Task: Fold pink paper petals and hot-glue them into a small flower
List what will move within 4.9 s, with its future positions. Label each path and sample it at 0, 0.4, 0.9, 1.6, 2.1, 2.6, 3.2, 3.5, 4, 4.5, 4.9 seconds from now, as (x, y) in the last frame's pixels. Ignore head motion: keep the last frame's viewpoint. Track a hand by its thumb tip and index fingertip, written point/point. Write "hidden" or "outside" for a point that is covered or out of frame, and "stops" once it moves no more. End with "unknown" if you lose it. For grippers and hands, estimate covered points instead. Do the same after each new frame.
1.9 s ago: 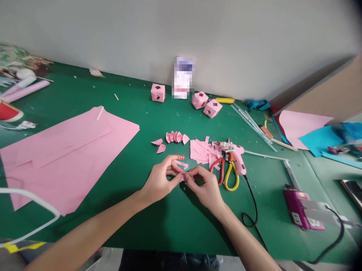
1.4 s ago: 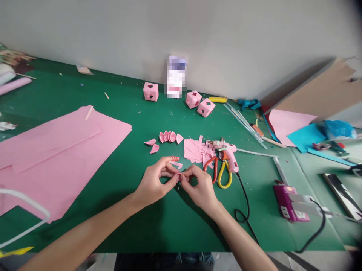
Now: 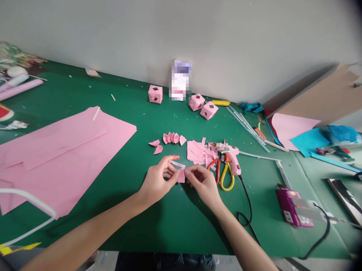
pink paper petal: (181, 176) (179, 174) (181, 178) (178, 174) (177, 172) (177, 173) (180, 177) (180, 176) (178, 173) stops
right hand: (186, 170)/(186, 174) (198, 162)/(198, 177) (182, 177)/(181, 183) (190, 173)/(185, 167) (188, 173)/(185, 173) (196, 167)/(197, 181) (183, 175)/(182, 174) (192, 168)/(191, 173) (190, 169)/(189, 168) (191, 170)/(189, 176) (187, 172)/(185, 180)

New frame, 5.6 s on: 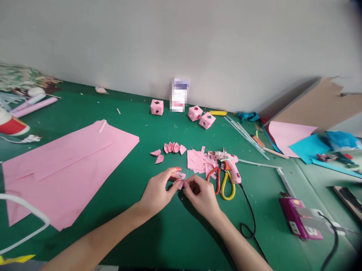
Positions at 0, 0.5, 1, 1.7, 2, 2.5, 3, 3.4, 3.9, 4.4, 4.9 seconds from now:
pink paper petal: (181, 184) (180, 188) (179, 187) (179, 186) (182, 185) (183, 177) (177, 169) stops
pink hot glue gun: (230, 161) (230, 161) (230, 161) (230, 161) (230, 161) (230, 161) (230, 160) (236, 157) (212, 162) stops
left hand: (180, 180)/(181, 170) (177, 181)/(183, 174) (177, 180)/(183, 169) (178, 180)/(180, 166) (181, 181)/(181, 167) (182, 180)/(178, 165) (177, 173)/(170, 160) stops
right hand: (185, 184)/(185, 187) (182, 187)/(185, 191) (183, 185)/(181, 189) (183, 184)/(182, 188) (184, 182)/(184, 186) (192, 175)/(188, 179) (223, 165)/(237, 169) (227, 164)/(238, 166) (207, 171)/(214, 166) stops

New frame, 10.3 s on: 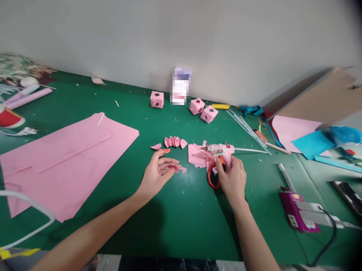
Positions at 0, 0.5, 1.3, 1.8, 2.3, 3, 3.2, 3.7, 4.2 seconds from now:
pink paper petal: (175, 167) (178, 171) (181, 179) (183, 178) (188, 176) (189, 177) (188, 177) (187, 175) (186, 174)
left hand: (178, 167)/(169, 154) (179, 168)/(172, 155) (183, 174)/(177, 161) (185, 178)/(182, 165) (186, 178)/(180, 165) (186, 180)/(181, 166) (186, 180)/(181, 166) (184, 175)/(179, 163) (183, 174)/(177, 161)
right hand: (217, 159)/(225, 155) (196, 169)/(193, 168) (183, 179)/(182, 178) (186, 176)/(188, 182) (189, 175)/(194, 182) (189, 176)/(196, 183) (189, 176)/(195, 183) (188, 174)/(190, 179) (191, 171)/(190, 181)

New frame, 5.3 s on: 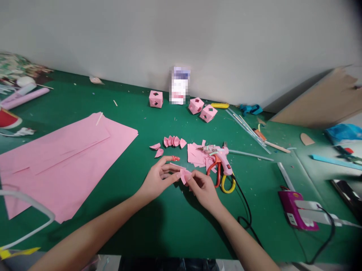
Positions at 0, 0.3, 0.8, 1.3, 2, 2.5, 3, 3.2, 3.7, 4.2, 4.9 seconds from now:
pink paper petal: (184, 176) (184, 175) (182, 182) (187, 177) (178, 139) (181, 142) (183, 144) stops
pink paper petal: (159, 153) (159, 153) (159, 153) (159, 153) (159, 153) (159, 153) (159, 153) (161, 153) (182, 170) (188, 175) (183, 176)
left hand: (182, 173)/(177, 161) (182, 172)/(177, 161) (183, 175)/(179, 164) (185, 185)/(183, 165) (174, 136)/(172, 124) (182, 137)/(189, 130) (162, 147)/(165, 135) (165, 159)/(168, 144) (179, 180)/(187, 181) (183, 185)/(192, 186) (182, 174)/(182, 162)
right hand: (186, 175)/(188, 185) (187, 175)/(187, 182) (184, 181)/(188, 187) (190, 176)/(194, 185) (187, 176)/(183, 175) (187, 177)/(182, 176) (186, 177)/(181, 176) (185, 177)/(181, 176) (193, 171)/(188, 167) (189, 178)/(189, 167) (185, 178)/(184, 170)

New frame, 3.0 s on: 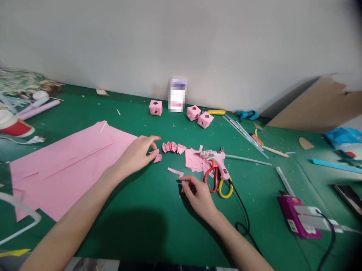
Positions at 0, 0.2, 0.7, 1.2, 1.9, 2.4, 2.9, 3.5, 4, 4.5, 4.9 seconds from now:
pink paper petal: (158, 158) (159, 158) (179, 174) (184, 179) (180, 180) stops
left hand: (160, 153)/(163, 141) (162, 164)/(166, 149) (175, 184)/(183, 185) (180, 189)/(188, 190) (179, 178)/(179, 166) (178, 178)/(178, 166) (178, 179)/(178, 167) (178, 181)/(180, 170) (178, 180)/(177, 166) stops
right hand: (183, 182)/(179, 181) (182, 181)/(179, 181) (189, 175)/(185, 171) (185, 182)/(185, 172) (182, 182)/(181, 174) (180, 181)/(182, 185) (182, 182)/(182, 184) (183, 182)/(179, 180) (181, 180)/(182, 180) (179, 183)/(181, 180) (185, 181)/(182, 181)

